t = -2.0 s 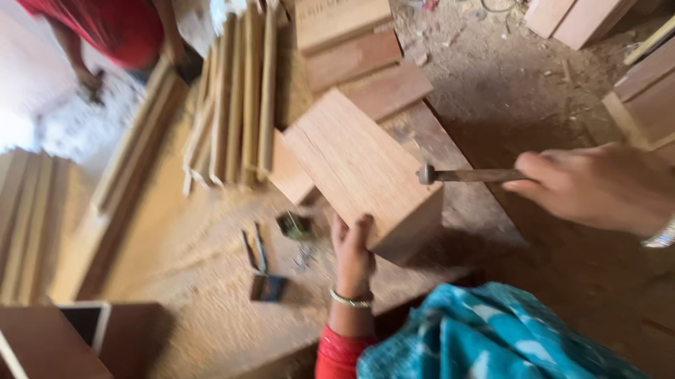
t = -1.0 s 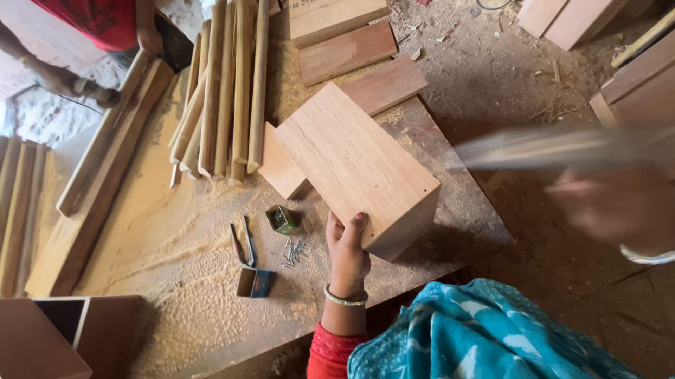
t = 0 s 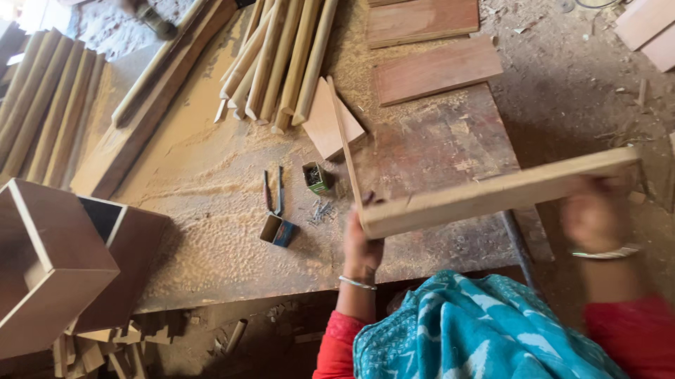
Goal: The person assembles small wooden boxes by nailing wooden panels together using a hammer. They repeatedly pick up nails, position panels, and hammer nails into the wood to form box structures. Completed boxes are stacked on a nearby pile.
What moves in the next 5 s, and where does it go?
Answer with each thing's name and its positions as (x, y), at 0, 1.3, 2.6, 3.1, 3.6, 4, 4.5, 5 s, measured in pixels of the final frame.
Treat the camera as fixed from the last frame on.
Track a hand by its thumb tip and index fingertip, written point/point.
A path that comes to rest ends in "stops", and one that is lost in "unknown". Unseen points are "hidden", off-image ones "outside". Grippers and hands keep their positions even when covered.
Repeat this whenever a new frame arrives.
nailed wooden box assembly: (432, 200) (476, 157) (459, 162) (464, 158) stops
thin light plywood panel: (331, 122) (342, 101) (382, 205) (388, 197) stops
left hand: (357, 206)/(373, 196) (373, 114)/(330, 111) (421, 240)/(384, 215) (355, 220)/(345, 217) (326, 221)/(324, 225) (327, 223)/(319, 225) (322, 220)/(317, 222) (377, 244)/(378, 242)
right hand: (560, 184)/(572, 179) (444, 186)/(468, 159) (448, 167)/(475, 128) (516, 244)/(540, 233) (519, 256)/(538, 246) (524, 251)/(541, 244) (516, 251)/(533, 242) (511, 254)/(526, 244)

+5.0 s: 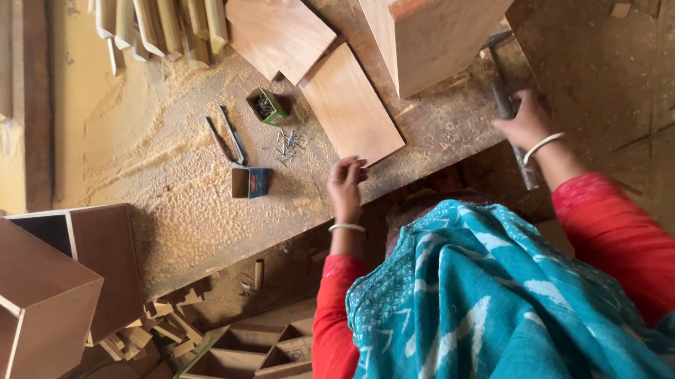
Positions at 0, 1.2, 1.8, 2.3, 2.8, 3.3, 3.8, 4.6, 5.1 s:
hammer with wooden handle: (504, 105) (460, 148) (433, 153) (437, 151) (440, 153) (454, 136) (457, 134) (439, 148) (424, 162)
small steel nail: (359, 163) hidden hidden hidden hidden hidden (391, 142) stops
left hand: (357, 162)/(357, 159) (392, 146)/(391, 142) (393, 149)/(390, 141) (394, 149)/(391, 142) (395, 147)/(393, 145) (332, 149)/(324, 144) (290, 160)/(284, 156) (355, 168)/(354, 164) (359, 169)/(357, 165)
right hand: (498, 119)/(512, 101) (473, 173)/(477, 163) (455, 170)/(459, 157) (457, 168)/(465, 156) (460, 168)/(468, 156) (470, 160)/(478, 156) (470, 162)/(480, 162) (458, 171)/(467, 169) (447, 176)/(453, 168)

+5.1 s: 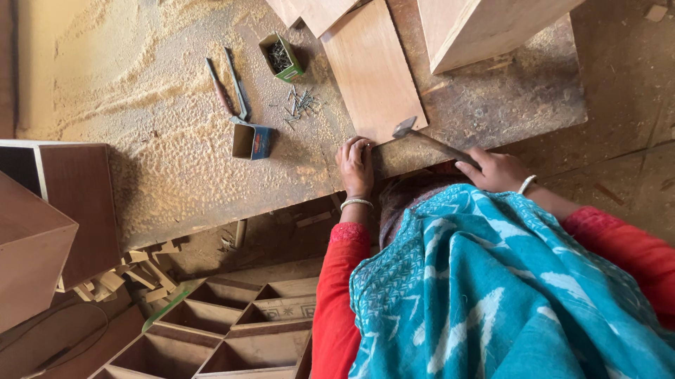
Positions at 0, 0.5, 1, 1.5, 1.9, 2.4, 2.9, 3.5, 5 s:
hammer with wooden handle: (442, 147) (414, 155) (442, 129) (472, 101) (481, 111) (498, 130) stops
nailed wooden box assembly: (483, 26) (483, 26) (483, 26) (483, 26) (483, 26) (483, 26) (462, 28) (459, 39) (456, 41)
thin light plywood panel: (373, 76) (373, 76) (373, 76) (377, 79) (361, 32) outside outside outside outside
small steel nail: (418, 122) (418, 122) (421, 115) (424, 107) (490, 160) (549, 57) outside outside outside
small steel nail: hidden hidden hidden hidden (374, 194) (402, 107) outside (428, 13) (427, 12)
left hand: (369, 145)/(368, 141) (371, 150)/(371, 143) (371, 144)/(370, 142) (353, 129)/(356, 119) (357, 171)/(342, 136) outside outside outside outside
right hand: (461, 165)/(468, 157) (437, 164)/(445, 152) (460, 147)/(472, 143) (477, 113)/(480, 109) (523, 133)/(494, 88) outside outside outside outside

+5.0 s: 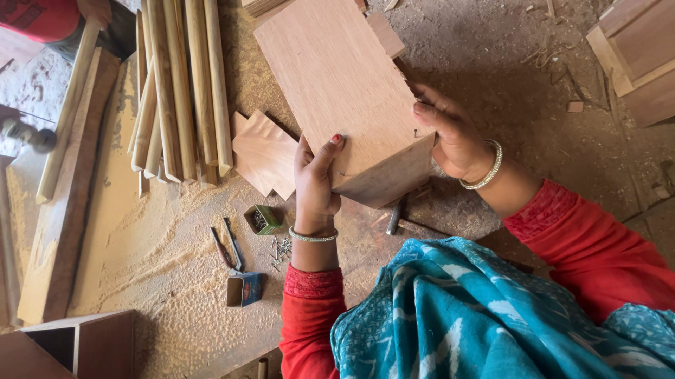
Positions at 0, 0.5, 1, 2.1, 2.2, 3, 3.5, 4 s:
hammer with wooden handle: (428, 231) (428, 231) (428, 231) (426, 225) (438, 217) (453, 176) (473, 127) (478, 129)
thin light plywood panel: (341, 89) (342, 90) (344, 90) (337, 80) (334, 75) (337, 72) (337, 76) (343, 79)
right hand: (418, 109)/(399, 91) (419, 110)/(399, 93) (440, 129)/(423, 105) (433, 233)/(434, 220) (442, 230)/(444, 218) (461, 177)/(463, 160) (491, 149)/(517, 142) (503, 151)/(523, 133)

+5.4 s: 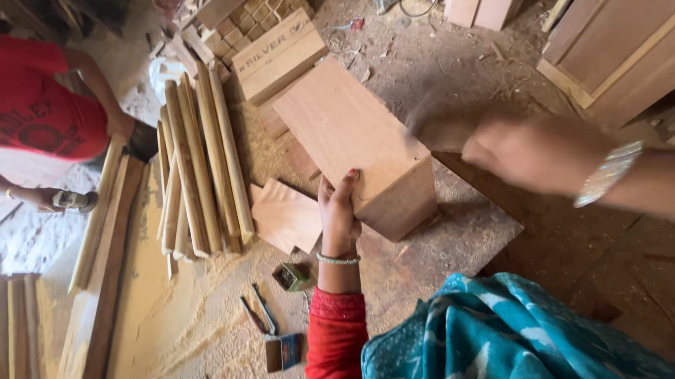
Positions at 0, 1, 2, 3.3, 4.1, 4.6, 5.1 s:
hammer with wooden handle: (456, 128) (465, 142) (435, 123) (499, 76) (469, 124) (509, 157) hidden
nailed wooden box assembly: (401, 204) (404, 196) (407, 200) (412, 200) (411, 204) (392, 218) (440, 193)
thin light plywood panel: (350, 135) (351, 129) (358, 131) (363, 130) (361, 136) (341, 147) (432, 167)
small steel nail: (416, 158) hidden hidden (432, 151) (430, 156) (410, 187) (430, 293)
small steel nail: (363, 199) (367, 193) hidden (378, 194) (378, 200) (364, 224) (346, 254)
left hand: (350, 175)/(346, 162) (355, 171)/(349, 157) (361, 170)/(353, 155) (364, 168)/(358, 156) (366, 173)/(358, 160) (336, 194)/(333, 180) (362, 200)/(374, 189)
right hand: (479, 150)/(498, 146) (486, 168)/(512, 162) (448, 163)/(450, 141) (467, 160)/(472, 162) (464, 155)/(467, 145) (502, 155)/(506, 189) (413, 187)/(419, 193)

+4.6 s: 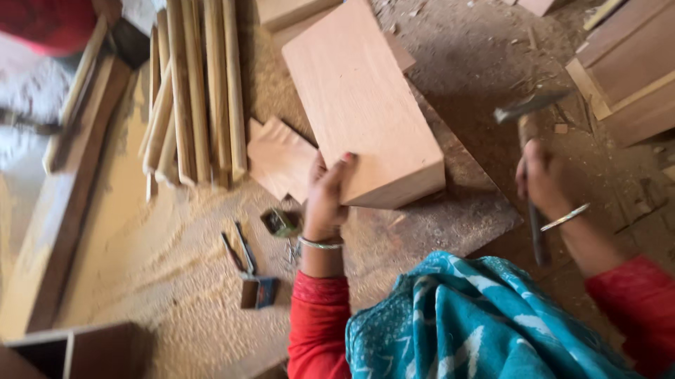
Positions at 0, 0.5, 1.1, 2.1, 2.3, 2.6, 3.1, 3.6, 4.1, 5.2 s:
hammer with wooden handle: (529, 147) hidden hidden (494, 201) stops
nailed wooden box assembly: (401, 189) (462, 173) (394, 192) (377, 191) (386, 188) (358, 193) (365, 178) (368, 169) (355, 168) (386, 187)
thin light plywood panel: (362, 103) (462, 143) (455, 148) (344, 220) (354, 210) (361, 205) (368, 184) (371, 172) (352, 161) (377, 164)
thick reddish wooden board: (293, 56) (293, 56) (293, 56) (293, 56) (293, 56) (293, 56) (326, 56) (364, 17) (492, 133) (440, 217)
small steel nail: (427, 161) (428, 274) (379, 70) (346, 121) (342, 128) (361, 137) (362, 118) hidden hidden hidden
small steel nail: (370, 191) (348, 219) (341, 119) (298, 149) (291, 153) (301, 163) (305, 148) hidden hidden hidden
left hand: (347, 154)/(346, 138) (377, 166)/(391, 156) (342, 204)/(332, 181) (328, 261)/(304, 237) (344, 264)/(319, 238) (350, 252)/(325, 241) (369, 233)/(342, 227) (352, 208)/(337, 195) (328, 230)/(331, 208) (353, 219)/(354, 201)
right hand: (527, 145)/(520, 181) (423, 162)/(427, 168) (357, 141)/(359, 152) (377, 95)/(377, 101) (388, 65)/(389, 70) (384, 33)/(386, 40) (360, 44)/(364, 50) outside (539, 112)/(536, 108) (474, 209)/(469, 195)

